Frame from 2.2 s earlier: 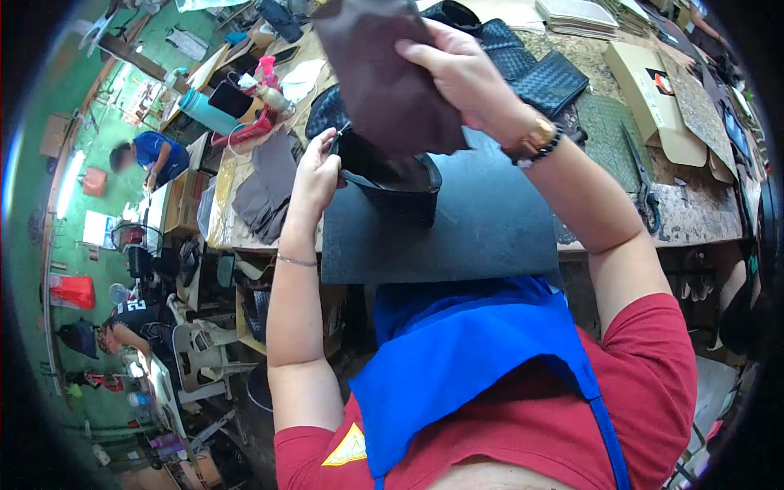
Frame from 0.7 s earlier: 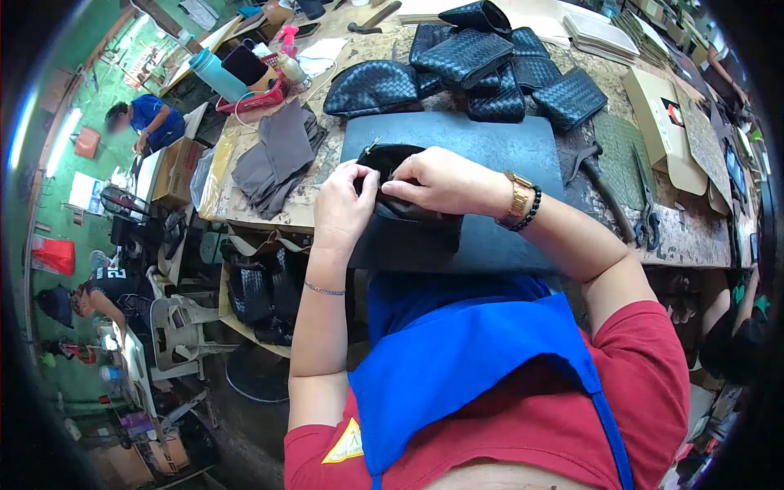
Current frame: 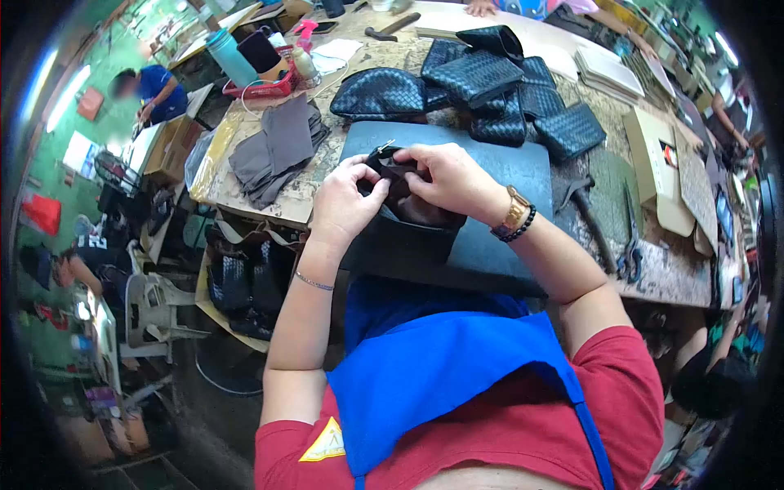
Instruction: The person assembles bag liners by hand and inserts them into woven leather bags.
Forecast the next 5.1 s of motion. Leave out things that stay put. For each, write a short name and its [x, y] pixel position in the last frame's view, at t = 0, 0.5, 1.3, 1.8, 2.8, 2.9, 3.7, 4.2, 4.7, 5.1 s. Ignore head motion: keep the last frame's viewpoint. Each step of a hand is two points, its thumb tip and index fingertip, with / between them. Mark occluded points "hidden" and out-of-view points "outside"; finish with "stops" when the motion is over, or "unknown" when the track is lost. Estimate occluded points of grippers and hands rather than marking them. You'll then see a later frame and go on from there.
black woven leather zip pouch: [408, 220] [413, 216] [409, 217] [404, 226] [403, 228] [403, 229] [406, 228] [407, 227] [408, 207] [407, 176]
brown fabric bag liner: [414, 201] [416, 193] [413, 194] [410, 205] [406, 204] [407, 203] [410, 206] [410, 205] [411, 204] [401, 157]
left hand: [382, 184]/[373, 182] [374, 185]/[369, 177] [378, 172]/[371, 168] [371, 186]/[371, 185] [365, 183]/[360, 190] [366, 183]/[361, 190] [369, 182]/[363, 190] [371, 181]/[358, 186] [371, 148]/[353, 136] [364, 164]/[354, 147]
right hand: [402, 185]/[408, 173] [408, 165]/[404, 160] [391, 158]/[399, 153] [392, 168]/[403, 167] [387, 166]/[399, 165] [388, 167]/[400, 164] [391, 170]/[384, 157] [393, 170]/[391, 158] [399, 149]/[391, 136] [431, 169]/[431, 173]

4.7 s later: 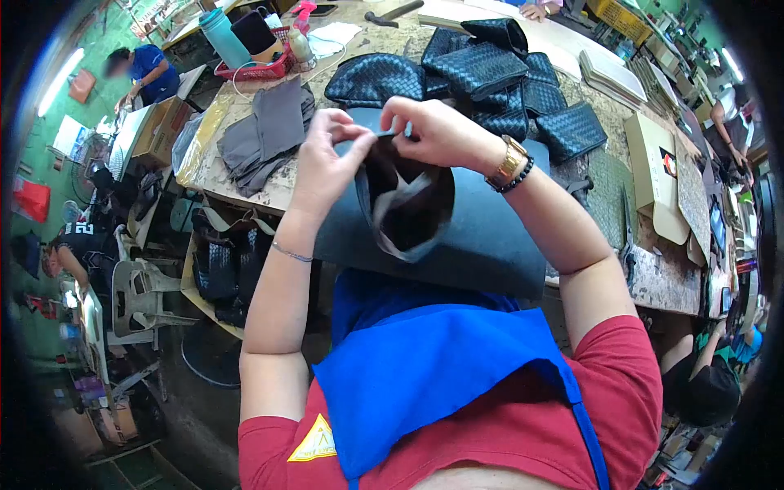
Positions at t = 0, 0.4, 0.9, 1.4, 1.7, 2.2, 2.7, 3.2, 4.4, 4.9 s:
black woven leather zip pouch: [404, 202] [405, 169] [407, 209] [409, 212] [410, 209] [410, 207] [405, 206] [399, 202] [403, 207] [403, 207]
brown fabric bag liner: [408, 200] [399, 149] [401, 189] [398, 181] [399, 185] [400, 186] [395, 185] [390, 181] [395, 185] [394, 187]
left hand: [367, 138]/[349, 124] [360, 156]/[350, 136] [386, 168]/[372, 139] [367, 191]/[374, 153] [376, 170]/[382, 154] [386, 170]/[376, 167] [366, 172]/[361, 168] [362, 161]/[362, 164] [371, 162]/[366, 167] [369, 158]/[360, 165]
right hand: [398, 140]/[390, 127] [431, 163]/[430, 167] [400, 169]/[409, 143] [409, 163]/[411, 147] [406, 161]/[410, 150] [401, 164]/[403, 154] [403, 158]/[407, 150] [390, 151]/[392, 147] [394, 152]/[401, 150] [389, 148]/[400, 147]

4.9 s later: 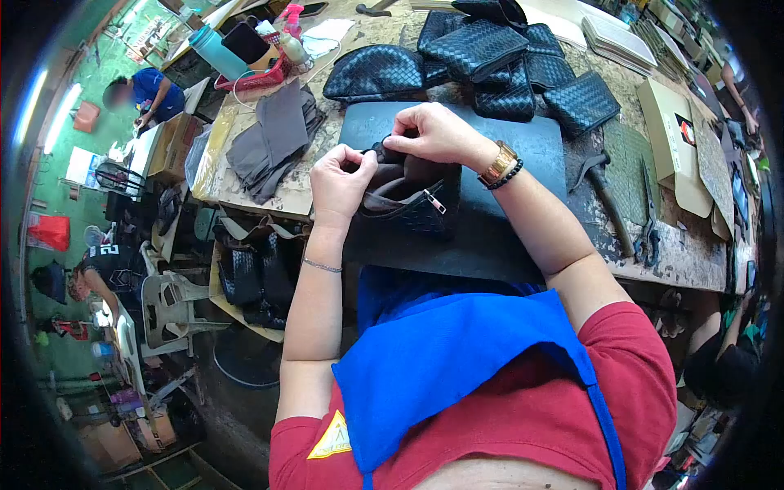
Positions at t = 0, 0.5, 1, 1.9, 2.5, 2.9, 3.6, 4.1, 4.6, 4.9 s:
black woven leather zip pouch: [410, 201] [410, 200] [407, 197] [407, 201] [411, 208] [418, 207] [379, 187] stops
brown fabric bag liner: [399, 181] [399, 182] [398, 178] [409, 190] [415, 198] [418, 195] [392, 166] [376, 163] [375, 166] [380, 168]
left hand: [371, 155]/[363, 163] [373, 145]/[370, 141] [372, 146]/[373, 147] [392, 159]/[380, 142] [399, 175]/[387, 171] [398, 163]/[393, 161] [378, 173]/[369, 169] [358, 150]/[357, 152] [362, 159]/[358, 159] [367, 158]/[360, 157]
right hand: [388, 143]/[401, 140] [394, 144]/[403, 137] [400, 139]/[409, 133] [427, 148]/[419, 129] [415, 152]/[413, 141] [419, 149]/[417, 142] [410, 146]/[416, 145] stops

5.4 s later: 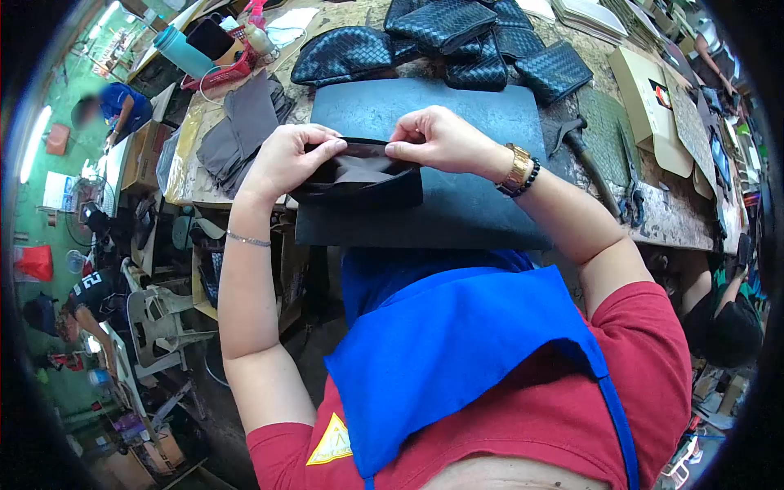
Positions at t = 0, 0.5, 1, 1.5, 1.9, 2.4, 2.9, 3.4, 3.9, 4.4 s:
black woven leather zip pouch: [360, 187] [368, 204] [371, 206] [373, 210] [374, 206] [377, 209] [381, 208] [388, 208] [392, 206] [395, 207]
brown fabric bag liner: [361, 168] [369, 190] [370, 194] [375, 201] [376, 199] [379, 202] [382, 200] [388, 202] [392, 201] [395, 203]
left hand: [342, 147]/[339, 146] [350, 162]/[341, 161] [355, 161]/[346, 163] [361, 162]/[351, 164] [352, 166]/[349, 165] [359, 168]/[354, 166] [340, 166]/[336, 164] [346, 164]/[342, 162] [353, 168]/[341, 146] [345, 172]/[340, 143]
right hand: [390, 152]/[394, 152] [396, 165]/[398, 161] [397, 164]/[402, 164] [395, 166]/[396, 165] [394, 167]/[398, 164] [387, 167]/[389, 161] [387, 159]/[392, 157] [377, 164]/[383, 158] [369, 160]/[374, 152] [366, 165]/[370, 157]

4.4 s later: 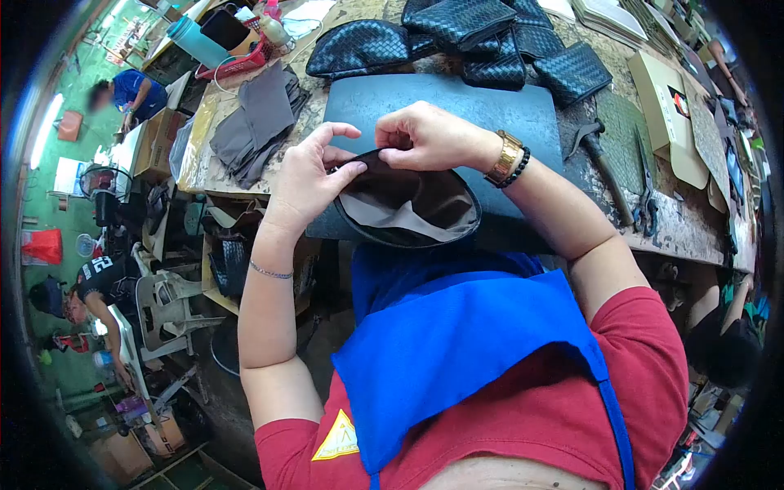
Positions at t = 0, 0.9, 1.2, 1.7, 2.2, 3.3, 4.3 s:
black woven leather zip pouch: [407, 205] [378, 145] [373, 149] [370, 145] [367, 138] [388, 156] [398, 161]
brown fabric bag liner: [407, 201] [374, 143] [373, 146] [364, 137] [368, 134] [387, 146] [398, 151]
left hand: [357, 167]/[353, 138] [347, 151]/[337, 132] [335, 134]/[338, 120] [329, 124]/[339, 118] [332, 126]/[343, 116] [350, 128]/[349, 100] [375, 126]/[369, 96]
right hand: [378, 161]/[383, 154] [404, 153]/[410, 120] [346, 118]/[357, 97] [356, 127]/[363, 119] [363, 105]/[367, 100] [391, 103]/[396, 99] [402, 108]/[407, 104]

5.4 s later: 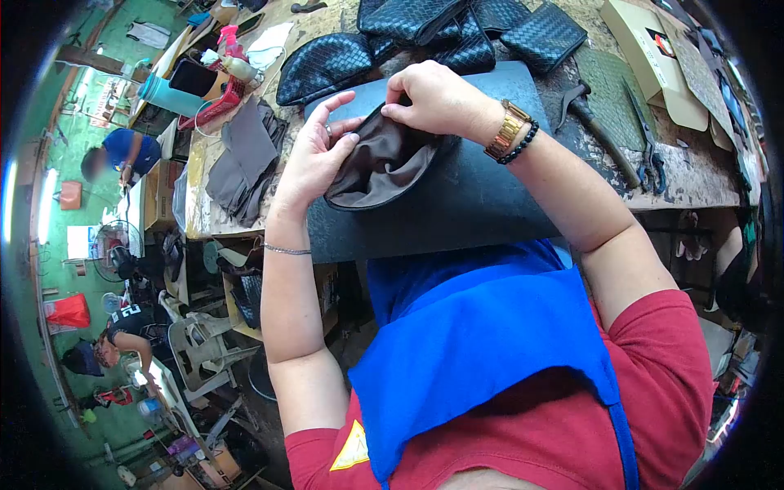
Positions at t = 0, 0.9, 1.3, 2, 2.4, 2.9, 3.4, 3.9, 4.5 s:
black woven leather zip pouch: [387, 165] [356, 183] [357, 179] [359, 182] [363, 183] [372, 175] [377, 176] [379, 178] [384, 183]
brown fabric bag liner: [385, 159] [354, 180] [356, 175] [357, 174] [362, 177] [372, 169] [377, 171] [379, 174] [384, 182]
left hand: [359, 137]/[353, 96] [314, 152]/[297, 126] [323, 154]/[309, 119] [328, 150]/[313, 115] [334, 125]/[322, 103] [339, 133]/[338, 104] [344, 134]/[340, 119] [355, 133]/[350, 113] [349, 123]/[344, 118]
right hand: [388, 111]/[395, 104] [341, 139]/[345, 131] [342, 121]/[346, 114] [342, 118]/[348, 110] [346, 122]/[348, 110] [371, 112]/[367, 99] [376, 115]/[370, 109] [376, 121]/[372, 114] [362, 116]/[362, 109]

